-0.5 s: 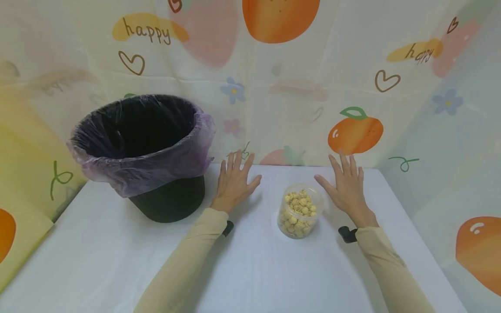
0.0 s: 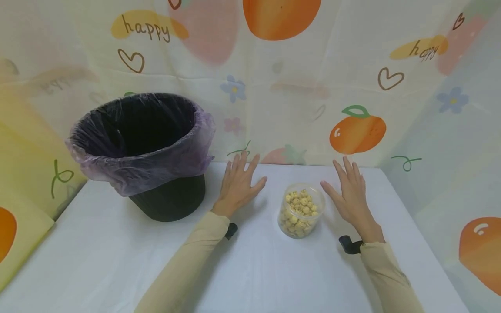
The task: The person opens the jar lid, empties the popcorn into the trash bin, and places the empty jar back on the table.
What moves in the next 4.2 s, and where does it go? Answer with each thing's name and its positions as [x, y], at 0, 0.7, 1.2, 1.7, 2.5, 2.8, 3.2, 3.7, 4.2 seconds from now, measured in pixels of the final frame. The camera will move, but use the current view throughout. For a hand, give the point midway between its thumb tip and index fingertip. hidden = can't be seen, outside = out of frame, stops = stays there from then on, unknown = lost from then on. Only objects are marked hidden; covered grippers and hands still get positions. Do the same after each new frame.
left hand: [257, 166] [274, 172] [288, 180] [299, 193] [300, 201] [300, 202] [301, 197] [299, 197] [297, 201]
right hand: [322, 171] [318, 188] [309, 202] [300, 209] [297, 211] [296, 211] [295, 207] [295, 207] [294, 213]

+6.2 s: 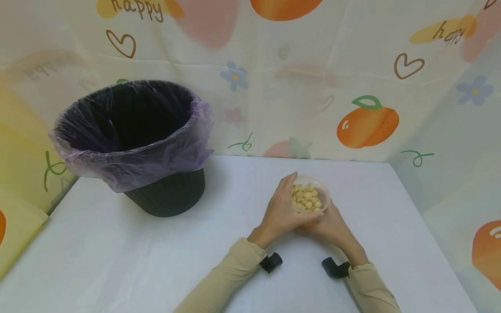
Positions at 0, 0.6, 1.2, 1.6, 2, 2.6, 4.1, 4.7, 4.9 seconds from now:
left hand: [304, 191] [302, 197] [303, 196] [304, 192] [304, 191] [303, 201] [298, 195] [301, 192] [301, 192]

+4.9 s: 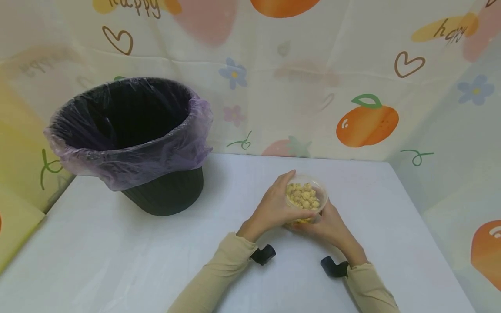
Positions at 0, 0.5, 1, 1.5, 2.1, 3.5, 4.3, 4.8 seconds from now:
clear round jar lid: [307, 194] [303, 197] [307, 193] [303, 184] [294, 189] [262, 195] [253, 196] [254, 198]
left hand: [300, 191] [299, 196] [302, 191] [297, 179] [288, 185] [260, 193] [245, 190] [248, 180]

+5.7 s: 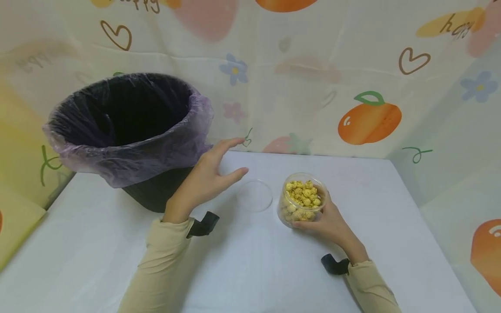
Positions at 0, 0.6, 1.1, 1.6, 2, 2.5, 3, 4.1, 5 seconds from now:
clear plastic jar: [301, 202] [301, 202] [300, 202] [301, 202] [301, 202] hidden hidden [301, 199] [291, 163]
yellow popcorn: [301, 201] [301, 201] [301, 201] [301, 201] [301, 201] hidden hidden [301, 198] [292, 166]
left hand: [241, 155] [218, 141] [170, 126] [129, 118] [94, 107] [67, 109] [71, 116] stops

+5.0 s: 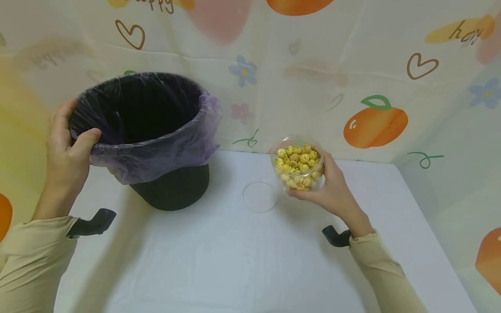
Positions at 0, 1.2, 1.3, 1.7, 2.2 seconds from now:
clear plastic jar: [297, 164] [247, 97] [244, 91] [226, 76] [202, 71]
yellow popcorn: [298, 167] [250, 103] [247, 97] [232, 80] [209, 77]
right hand: [295, 168] [248, 107] [245, 101] [229, 82] [208, 77]

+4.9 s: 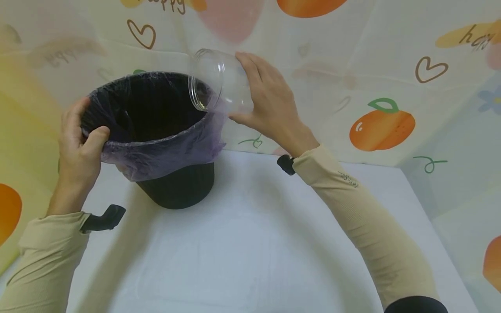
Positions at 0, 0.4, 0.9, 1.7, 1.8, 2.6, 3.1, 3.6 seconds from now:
clear plastic jar: [222, 83] [254, 104] [288, 137] [306, 185] [306, 189] [304, 207] stops
left hand: [92, 113] [95, 111] [95, 112] [94, 112] [94, 112] [92, 112] [94, 111] [106, 115]
right hand: [229, 88] [260, 108] [289, 145] [303, 185] [302, 191] [301, 209] [304, 209] [310, 198]

